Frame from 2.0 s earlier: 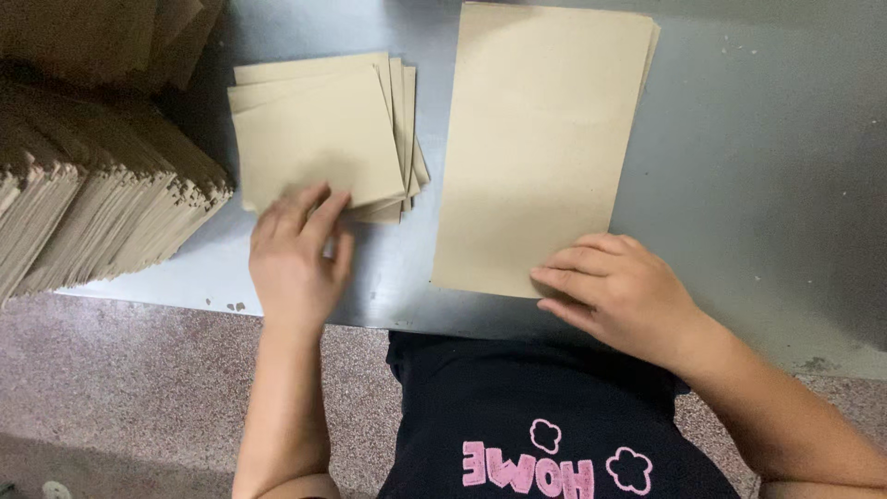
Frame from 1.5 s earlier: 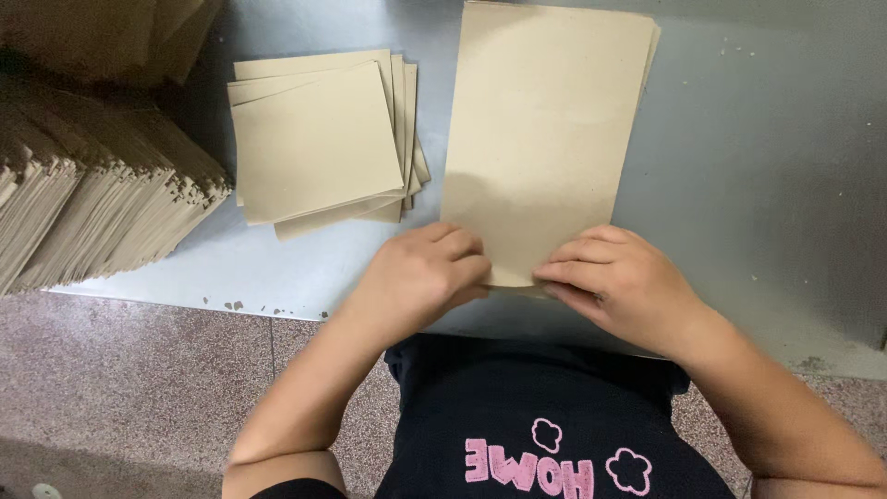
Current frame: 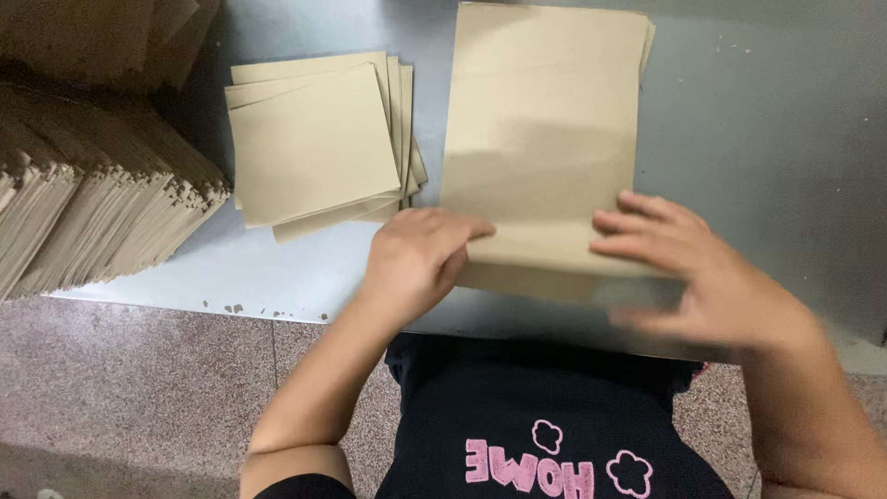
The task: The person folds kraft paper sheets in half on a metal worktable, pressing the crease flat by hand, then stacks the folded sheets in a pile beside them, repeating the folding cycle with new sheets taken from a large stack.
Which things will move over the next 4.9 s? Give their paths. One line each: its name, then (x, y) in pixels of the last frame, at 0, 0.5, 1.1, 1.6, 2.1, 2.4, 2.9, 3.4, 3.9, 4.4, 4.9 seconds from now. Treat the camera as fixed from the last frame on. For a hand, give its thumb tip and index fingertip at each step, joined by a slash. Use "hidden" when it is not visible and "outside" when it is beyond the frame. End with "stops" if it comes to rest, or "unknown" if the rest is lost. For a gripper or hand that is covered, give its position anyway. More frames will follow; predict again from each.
kraft paper sheet: (541, 180) (552, 147) (543, 158) (529, 158) (528, 157) (528, 162) (524, 136) (325, 133) stops
kraft paper sheet: hidden hidden hidden hidden hidden hidden (532, 188) (532, 188) (541, 147) (540, 145) (544, 185)
left hand: (468, 239)/(484, 219) (476, 176)/(482, 150) (463, 193)/(470, 173) (465, 197)/(468, 178) (491, 221)/(464, 179) (471, 237)/(458, 189) (415, 193)/(439, 161) (368, 233)/(356, 205) (478, 306)/(478, 271) (481, 276)/(478, 257) (469, 212)/(465, 158)
right hand: (618, 302)/(603, 242) (600, 185)/(649, 115) (594, 194)/(607, 143) (592, 176)/(614, 133) (506, 266)/(510, 220) (595, 268)/(598, 227) (534, 305)/(531, 273) (533, 308)/(533, 283) (539, 309)/(538, 286) (552, 295)/(550, 287) (610, 217)/(646, 160)

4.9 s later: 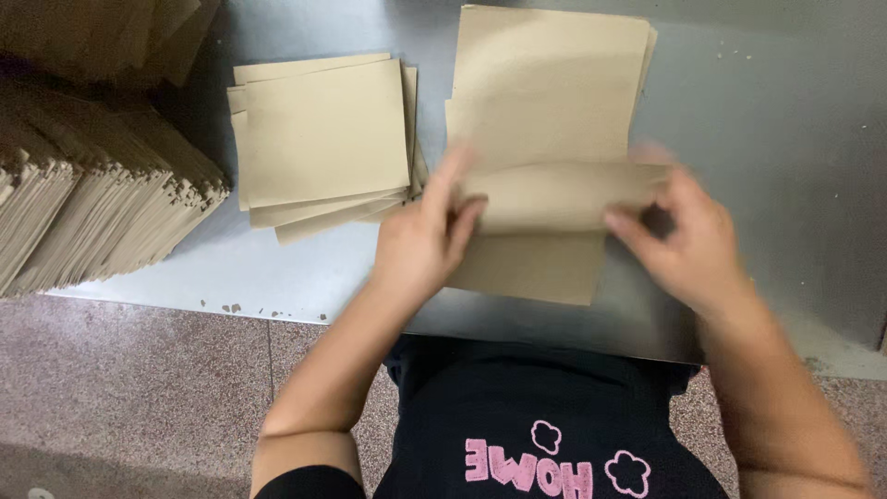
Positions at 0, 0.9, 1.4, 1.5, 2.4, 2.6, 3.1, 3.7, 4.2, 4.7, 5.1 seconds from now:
kraft paper sheet: (543, 187) (542, 157) (537, 160) (538, 152) (332, 127) stops
kraft paper sheet: hidden hidden hidden hidden (542, 148) (541, 161) (536, 160) (538, 188) (541, 142) stops
left hand: (468, 213)/(464, 160) (500, 222)/(476, 168) (491, 244)/(497, 209) (501, 238)/(517, 205) (461, 291)/(462, 261) (472, 288)/(480, 258) (493, 315)/(503, 277) (462, 232)/(469, 220) (486, 166)/(475, 139) (497, 169)/(483, 149) (482, 212)/(464, 165)
right hand: (609, 220)/(645, 163) (535, 249)/(536, 220) (569, 290)/(580, 258) (530, 308)/(536, 282) (532, 300)/(533, 287) (551, 308)/(552, 292) (558, 313)/(554, 290) (592, 283)/(588, 231) (603, 188)/(625, 120) (512, 249)/(504, 210) (563, 265)/(566, 215)

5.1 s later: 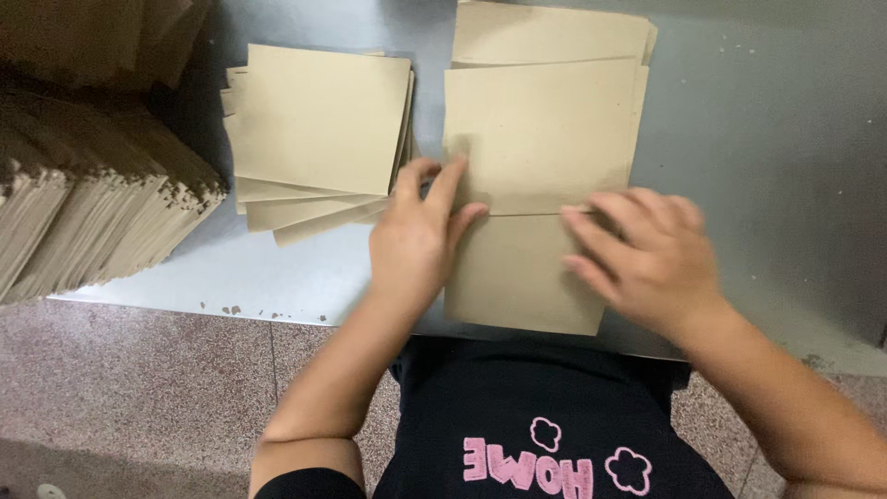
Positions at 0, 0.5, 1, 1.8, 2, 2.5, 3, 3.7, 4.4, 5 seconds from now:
kraft paper sheet: (538, 140) (537, 132) (291, 121) stops
kraft paper sheet: hidden hidden (538, 146) (539, 146) (541, 143) (542, 144) (539, 146) (538, 213) (534, 176) (535, 179)
left hand: (483, 211)/(464, 164) (495, 208)/(524, 167) (321, 212)/(325, 177) (470, 295)/(465, 258) (479, 271)/(465, 249) (472, 294)/(475, 248) (450, 270)/(480, 244) (463, 246)/(487, 230) (473, 200)/(471, 184) (468, 247)/(466, 194)
right hand: (565, 263)/(567, 213) (550, 316)/(531, 278) (512, 300)/(517, 241) (524, 305)/(518, 244) (528, 293)/(514, 248) (531, 302)/(514, 248) (526, 300)/(520, 241) (617, 289)/(585, 259) (584, 217)/(638, 130) (586, 283)/(583, 243)

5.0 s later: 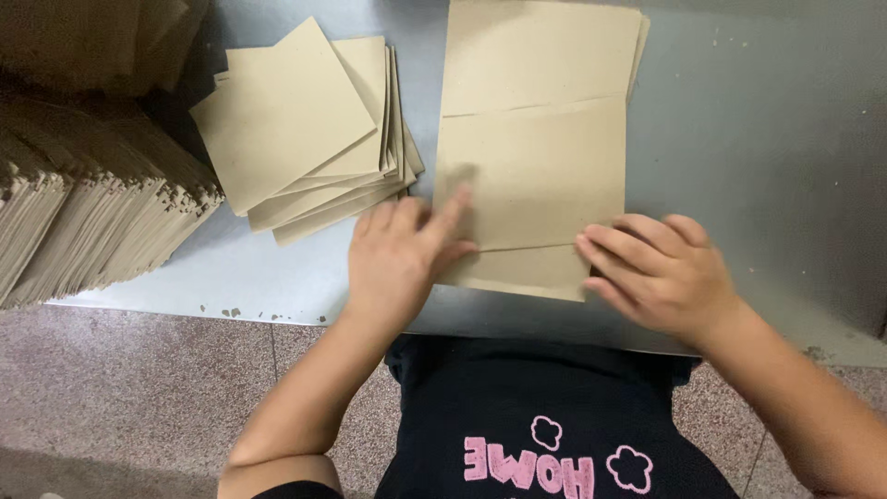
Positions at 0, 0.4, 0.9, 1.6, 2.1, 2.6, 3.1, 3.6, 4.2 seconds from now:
kraft paper sheet: (532, 176) (533, 156) (292, 115) stops
kraft paper sheet: hidden hidden (531, 142) (537, 140) (532, 159) (523, 132) (520, 125) (515, 128) (517, 110)
left hand: (467, 245)/(464, 192) (488, 252)/(516, 207) (255, 180)/(266, 170) (477, 288)/(472, 263) (461, 243)/(466, 229) (451, 176)/(414, 125) (448, 162)/(448, 137) (478, 209)/(437, 139) (509, 202)/(526, 166)
right hand: (585, 278)/(581, 239) (542, 308)/(549, 289) (533, 296)/(531, 274) (539, 290)/(537, 275) (578, 311)/(571, 277) (587, 173)/(640, 97) (577, 155)/(606, 109) (527, 242)/(530, 203) (525, 293)/(521, 266)

